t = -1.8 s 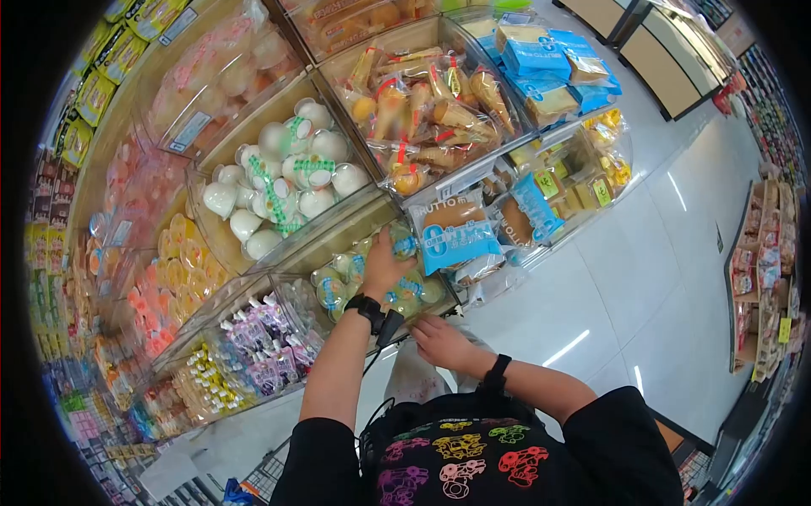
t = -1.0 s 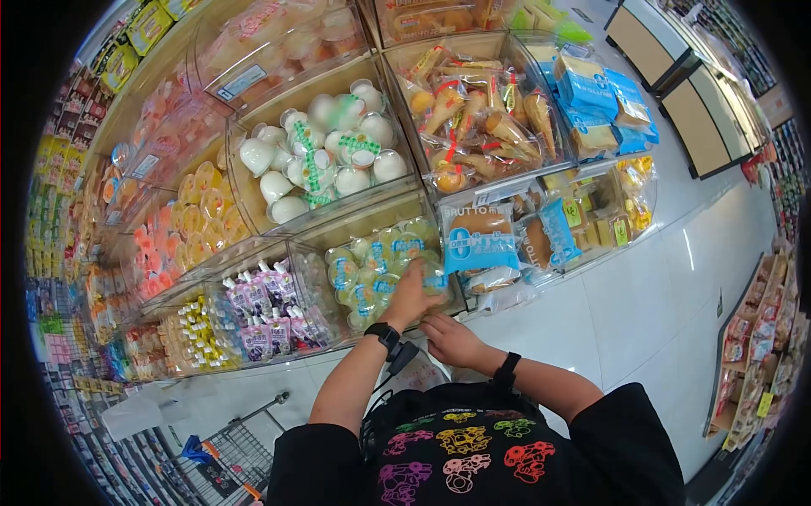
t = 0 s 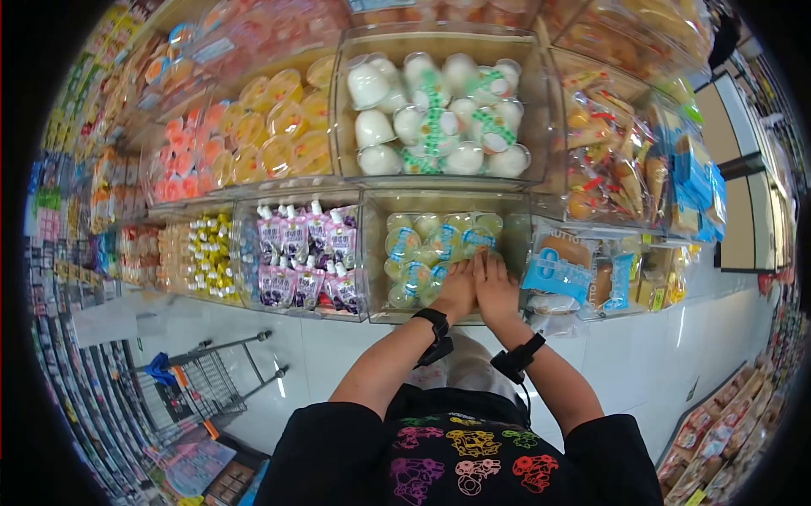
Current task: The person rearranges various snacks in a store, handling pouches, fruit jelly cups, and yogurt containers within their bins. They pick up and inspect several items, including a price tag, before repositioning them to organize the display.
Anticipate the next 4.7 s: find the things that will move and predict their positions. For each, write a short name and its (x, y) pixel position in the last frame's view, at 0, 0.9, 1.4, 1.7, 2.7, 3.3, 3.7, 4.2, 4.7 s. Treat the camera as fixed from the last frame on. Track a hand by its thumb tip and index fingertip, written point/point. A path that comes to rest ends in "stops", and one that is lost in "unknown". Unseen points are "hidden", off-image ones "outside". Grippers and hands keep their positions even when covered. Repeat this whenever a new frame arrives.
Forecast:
green jelly cup with blue label: (488, 280) (481, 274) (468, 227) (468, 223) (489, 216) stops
left hand: (483, 292)/(482, 257) (444, 301)/(455, 267) (444, 265)/(442, 227) (447, 263)/(445, 228) (403, 265)/(409, 240) (309, 254)/(312, 232) unknown
right hand: (482, 281)/(482, 253) (471, 283)/(490, 249) (452, 232)/(479, 211) (450, 226)/(479, 207) (482, 237)/(505, 207) (598, 407)/(564, 350) (432, 159)/(441, 111) (430, 143)/(439, 90) (422, 169)/(430, 109)

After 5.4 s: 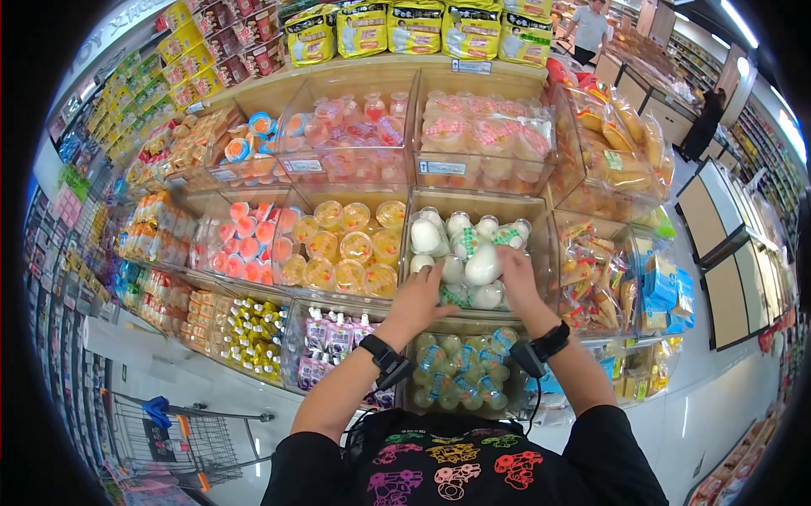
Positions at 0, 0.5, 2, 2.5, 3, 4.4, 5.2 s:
white jelly cup with green label: (483, 264) (465, 280) (456, 294) (463, 291) (456, 290) stops
white jelly cup with green label: (422, 264) (422, 264) (446, 261) (448, 255) (421, 240) (441, 266) (429, 233)
left hand: (446, 308)/(438, 273) (464, 296)/(459, 269) (447, 274)/(454, 255) (442, 258)/(434, 240) (397, 248)/(396, 240) (425, 259)/(441, 252) (446, 249)/(448, 232)
right hand: (489, 256)/(485, 248) (451, 285)/(462, 262) (458, 302)/(460, 284) (462, 292)/(474, 263) (452, 299)/(458, 274) (469, 267)/(456, 221) (472, 263)/(476, 230)

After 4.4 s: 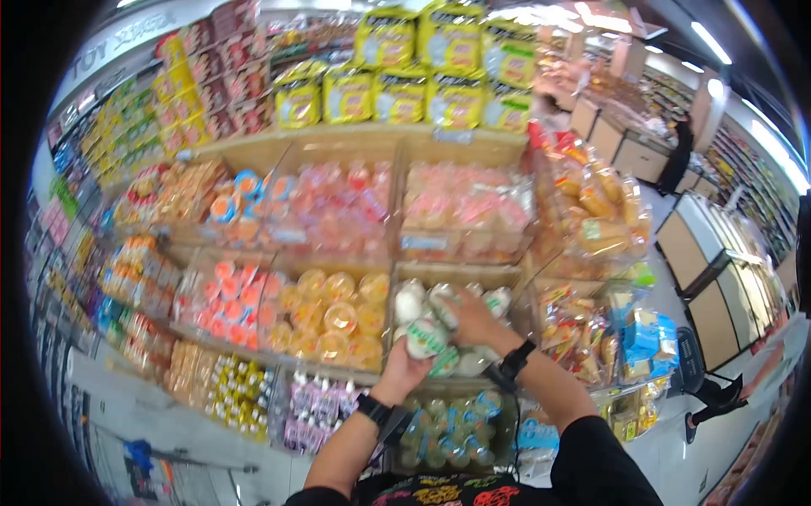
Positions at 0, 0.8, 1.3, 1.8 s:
white jelly cup with green label: (424, 338) (413, 303) (413, 302) (419, 327)
white jelly cup with green label: (445, 305) (457, 319) (473, 317) (471, 306)
left hand: (409, 333)/(424, 326) (429, 319)/(431, 304) (433, 336)/(434, 299) (428, 347)/(413, 307)
right hand: (451, 339)/(439, 296) (454, 336)/(458, 304) (470, 330)/(475, 300) (469, 320)/(476, 291)

